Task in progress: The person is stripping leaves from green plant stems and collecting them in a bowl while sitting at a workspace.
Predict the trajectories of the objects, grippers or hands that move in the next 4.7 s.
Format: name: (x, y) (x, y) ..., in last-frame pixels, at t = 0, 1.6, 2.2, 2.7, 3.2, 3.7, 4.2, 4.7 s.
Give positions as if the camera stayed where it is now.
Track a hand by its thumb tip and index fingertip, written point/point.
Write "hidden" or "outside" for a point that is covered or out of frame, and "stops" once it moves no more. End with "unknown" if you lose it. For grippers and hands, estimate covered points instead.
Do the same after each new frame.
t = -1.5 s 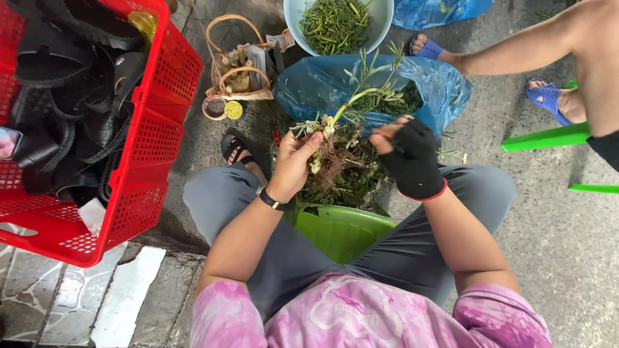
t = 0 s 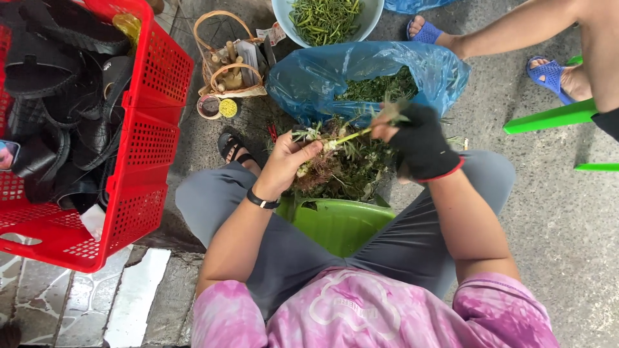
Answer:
leafy plant clump with brown roots: (321, 153) (318, 148) (313, 120) (320, 110) (345, 110) (336, 131) (339, 157) (338, 168)
left hand: (321, 145)/(319, 139) (315, 134)/(309, 136) (297, 116)/(297, 114) (335, 141)/(316, 113) (333, 141)/(326, 124) (331, 140)/(310, 141) (320, 163)/(327, 152) (317, 169)/(323, 159)

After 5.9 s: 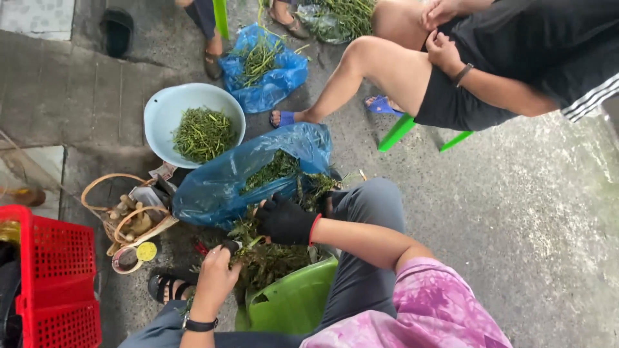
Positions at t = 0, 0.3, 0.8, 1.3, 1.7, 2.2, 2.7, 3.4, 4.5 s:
leafy plant clump with brown roots: (250, 242) (244, 245) (234, 239) (249, 244) (244, 243) (246, 241) (213, 237) (221, 229) (252, 245)
left hand: (240, 262)/(231, 262) (235, 259)/(229, 252) (224, 256)/(215, 243) (245, 253)/(239, 246) (237, 252)/(229, 232) (245, 245)/(234, 235) (209, 237)/(196, 228) (212, 230)/(187, 233) (249, 249)/(246, 254)
right hand: (266, 237)/(262, 230) (263, 229)/(262, 228) (272, 228)/(269, 216) (254, 239)/(247, 232) (248, 232)/(243, 229) (274, 223)/(275, 220) (233, 151)/(231, 142) (251, 259)/(243, 247) (256, 250)/(255, 229)

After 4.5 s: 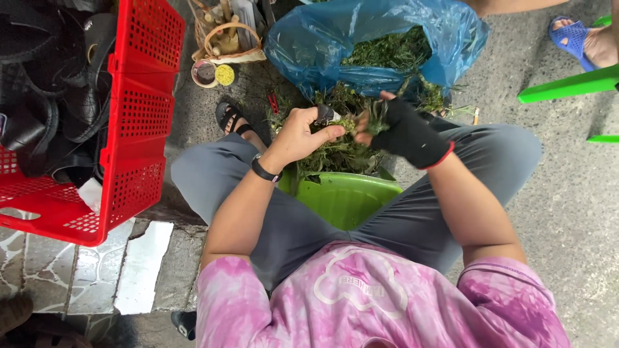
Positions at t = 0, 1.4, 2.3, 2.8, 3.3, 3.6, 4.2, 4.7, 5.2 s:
leafy plant clump with brown roots: (348, 128) (336, 117) (338, 119) (335, 118) (339, 121) (341, 115) (347, 120) (346, 116) (346, 115)
left hand: (344, 130)/(336, 133) (328, 119)/(319, 128) (330, 120)/(323, 126) (328, 122)/(320, 127) (324, 120)/(306, 131) (332, 117)/(321, 126) (337, 121)/(328, 130) (340, 122)/(333, 128) (333, 125)/(325, 131)
right hand: (352, 136)/(360, 112) (390, 99)/(385, 96) (358, 127)/(362, 116) (362, 125)/(361, 120) (360, 130)/(368, 123) (361, 125)/(359, 116) (353, 135)/(356, 130) (353, 126)/(380, 130) (352, 127)/(361, 125)

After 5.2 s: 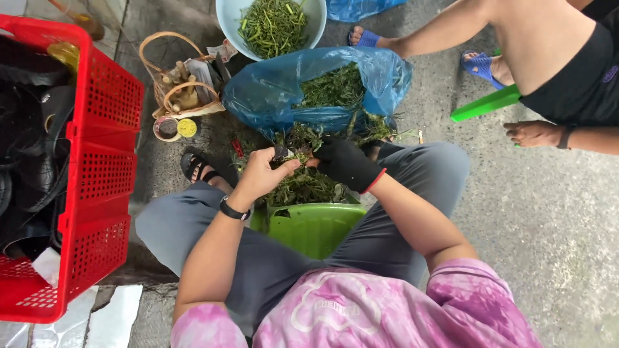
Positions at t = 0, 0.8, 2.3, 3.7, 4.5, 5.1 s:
left hand: (291, 164)/(285, 169) (300, 160)/(293, 168) (300, 159)/(277, 167) (304, 176)/(288, 179) (296, 145)/(295, 146) (293, 152)/(289, 151)
right hand: (308, 163)/(316, 160) (317, 153)/(317, 156) (312, 141)/(312, 133) (366, 98)/(366, 93) (306, 145)/(308, 141) (299, 153)/(306, 145)

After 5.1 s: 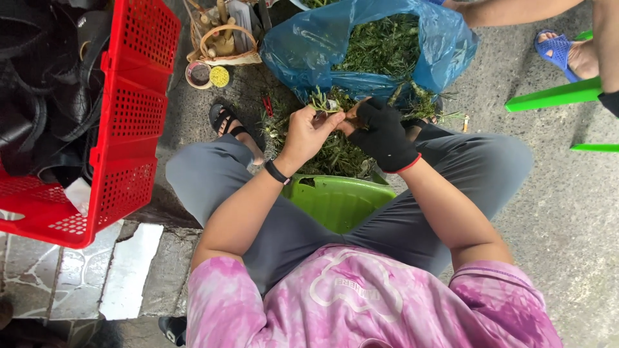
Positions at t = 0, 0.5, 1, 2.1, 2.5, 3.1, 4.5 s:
small leafy green sprig: (327, 105) (333, 109) (311, 99) hidden hidden hidden hidden
thick pale stem with leafy shoots: (421, 102) (421, 102) (421, 102) (420, 90) (414, 95) (411, 76) (374, 93)
left hand: (331, 117)/(326, 116) (340, 119)/(328, 127) (313, 108)/(312, 109) (318, 121)/(320, 111) (322, 134)/(315, 134) (321, 128)/(313, 117) (357, 124)/(352, 122)
right hand: (340, 119)/(348, 111) (347, 114)/(345, 111) (350, 114)/(345, 95) (395, 84)/(395, 90) (380, 98)/(389, 92) (413, 68)/(420, 75) (387, 73)/(392, 70)

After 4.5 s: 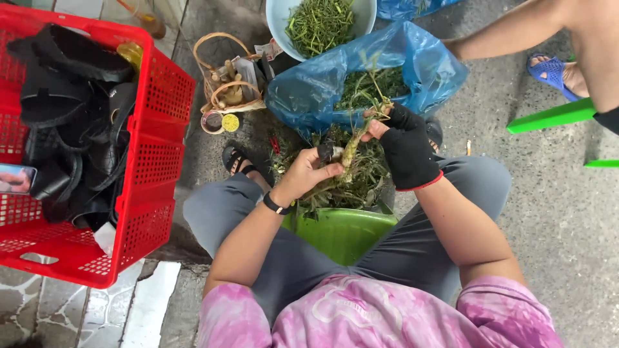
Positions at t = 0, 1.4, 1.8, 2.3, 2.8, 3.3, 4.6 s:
thick pale stem with leafy shoots: (356, 140) (344, 153) (342, 159) (343, 161) (342, 166) (318, 157) (326, 172)
left hand: (345, 167)/(341, 166) (321, 175)/(316, 165) (322, 181)/(315, 175) (322, 188)/(314, 184) (320, 188)/(311, 187) (300, 178)/(290, 174) (307, 179)/(284, 183)
right hand: (368, 121)/(372, 118) (349, 139)/(356, 134) (342, 162)/(347, 141) (336, 169)/(340, 164) (353, 161)/(353, 154) (400, 125)/(409, 116) (348, 171)/(345, 167)

